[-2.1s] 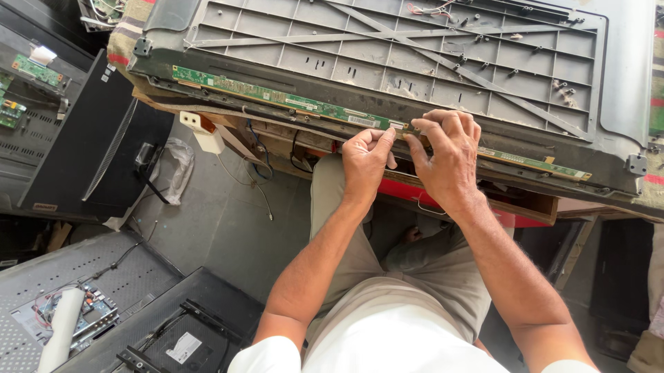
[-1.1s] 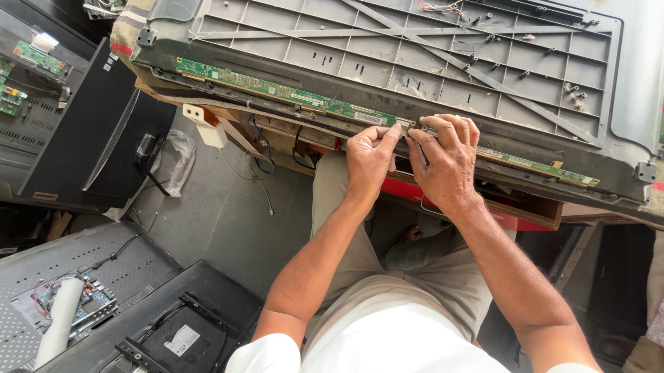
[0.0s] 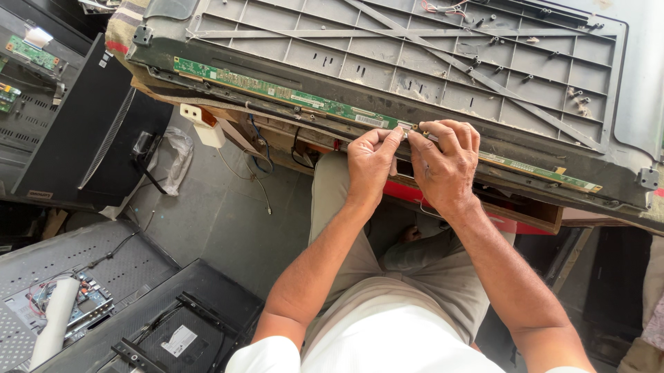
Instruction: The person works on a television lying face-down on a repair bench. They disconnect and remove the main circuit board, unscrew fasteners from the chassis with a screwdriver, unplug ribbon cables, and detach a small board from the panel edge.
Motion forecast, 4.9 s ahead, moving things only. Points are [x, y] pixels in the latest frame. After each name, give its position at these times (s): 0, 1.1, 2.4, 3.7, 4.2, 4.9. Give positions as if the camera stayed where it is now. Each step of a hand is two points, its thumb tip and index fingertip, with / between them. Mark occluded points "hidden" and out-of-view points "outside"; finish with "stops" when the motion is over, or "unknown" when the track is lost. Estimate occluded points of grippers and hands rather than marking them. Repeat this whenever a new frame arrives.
short amber ribbon cable: [407, 134] [409, 134] [416, 133] [406, 131] [411, 135] [418, 140]
right hand: [415, 147]/[411, 135] [413, 143]/[414, 122] [416, 140]/[419, 121] [412, 129]/[412, 119] [418, 137]/[409, 124] [449, 132]/[449, 119]

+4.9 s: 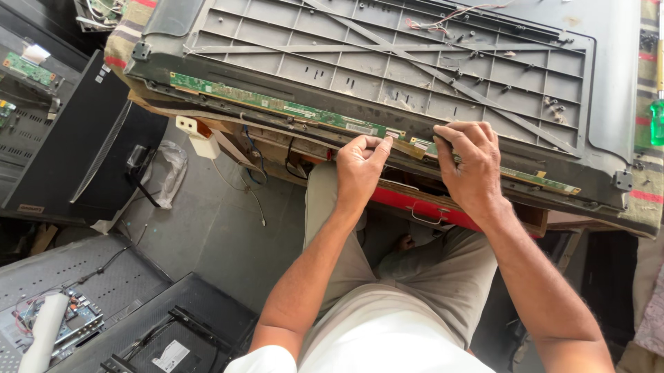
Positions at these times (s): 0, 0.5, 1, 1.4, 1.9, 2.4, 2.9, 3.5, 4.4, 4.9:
left hand: [389, 140]/[389, 148] [384, 141]/[386, 150] [396, 147]/[397, 155] [414, 151]/[414, 160] [411, 149]/[414, 156] [411, 148]/[415, 155] [412, 147]/[417, 156] [414, 147]/[416, 158] [414, 147]/[416, 154] [415, 146]/[417, 150]
right hand: [436, 141]/[436, 129] [423, 165]/[432, 150] [420, 162]/[425, 153] [422, 161]/[426, 150] [422, 161]/[422, 150] stops

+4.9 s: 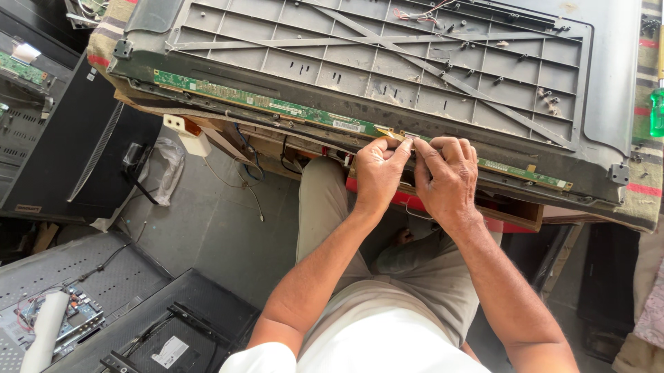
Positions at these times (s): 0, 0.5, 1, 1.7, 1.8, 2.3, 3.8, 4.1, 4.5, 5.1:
short amber ribbon cable: [393, 135] [391, 138] [396, 136] [406, 142] [407, 142] [408, 144] hidden hidden [394, 137] [391, 142]
left hand: [408, 140]/[410, 145] [403, 143]/[408, 146] [405, 151]/[413, 144] [403, 142]/[402, 130] [403, 143]/[402, 132] [397, 145]/[395, 141] [396, 143]/[396, 136] [399, 147]/[403, 132] [388, 147]/[402, 134] [360, 135]/[355, 137]

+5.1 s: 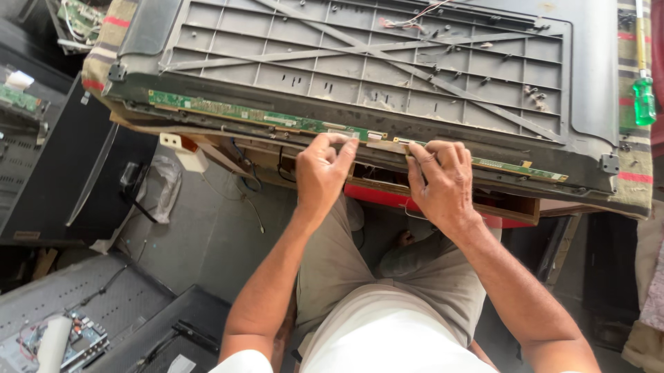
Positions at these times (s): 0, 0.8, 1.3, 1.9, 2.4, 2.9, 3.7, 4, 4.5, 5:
left hand: [355, 141]/[350, 144] [373, 144]/[377, 152] [377, 144]/[379, 153] [379, 141]/[381, 151] [376, 139]/[381, 148] stops
right hand: [411, 159]/[412, 143] [391, 143]/[390, 132] [386, 140]/[388, 131] [390, 139]/[389, 131] [392, 155]/[395, 138] [393, 151]/[393, 141] [393, 149]/[393, 141] [391, 148]/[390, 139] stops

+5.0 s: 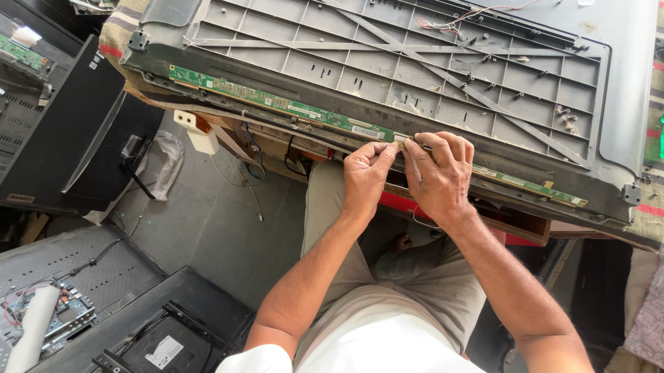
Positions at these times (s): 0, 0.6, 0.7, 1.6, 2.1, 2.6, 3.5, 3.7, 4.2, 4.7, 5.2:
short amber ribbon cable: [402, 146] [401, 145] [401, 145] [416, 147] [418, 149] [420, 148] [407, 147] [417, 149] [407, 146] [408, 147] [401, 147]
left hand: [392, 145]/[398, 148] [393, 144]/[398, 145] [394, 144]/[398, 146] [396, 145]/[398, 147] [394, 149]/[393, 150] [387, 161]/[396, 135] [388, 155]/[388, 132] [389, 161]/[395, 136] [390, 161]/[393, 133] [388, 161]/[391, 135] [380, 162]/[369, 154]

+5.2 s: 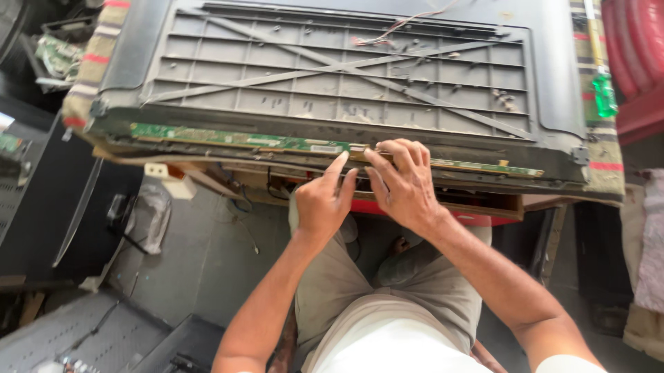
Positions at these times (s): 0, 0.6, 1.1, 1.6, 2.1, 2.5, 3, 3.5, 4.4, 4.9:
long black plastic cover strip: [539, 243] [539, 243] [539, 243] [539, 243] [539, 243] [539, 243] [539, 243] [548, 242] [572, 246] outside
left hand: [352, 173]/[340, 167] [385, 199]/[405, 210] [442, 197]/[471, 212] [493, 185]/[518, 202] [512, 170]/[533, 190] [515, 204]/[522, 210] [454, 220]/[458, 213] [419, 222]/[424, 208] [428, 243]/[433, 219] [476, 237]/[482, 224]
right hand: [371, 172]/[369, 152] [408, 247]/[400, 227] [457, 252]/[460, 242] [495, 243]/[500, 229] [514, 230]/[521, 221] [547, 158]/[556, 156] [582, 229]/[580, 228] [501, 271]/[519, 277] [528, 264]/[539, 274] [607, 322]/[621, 337]

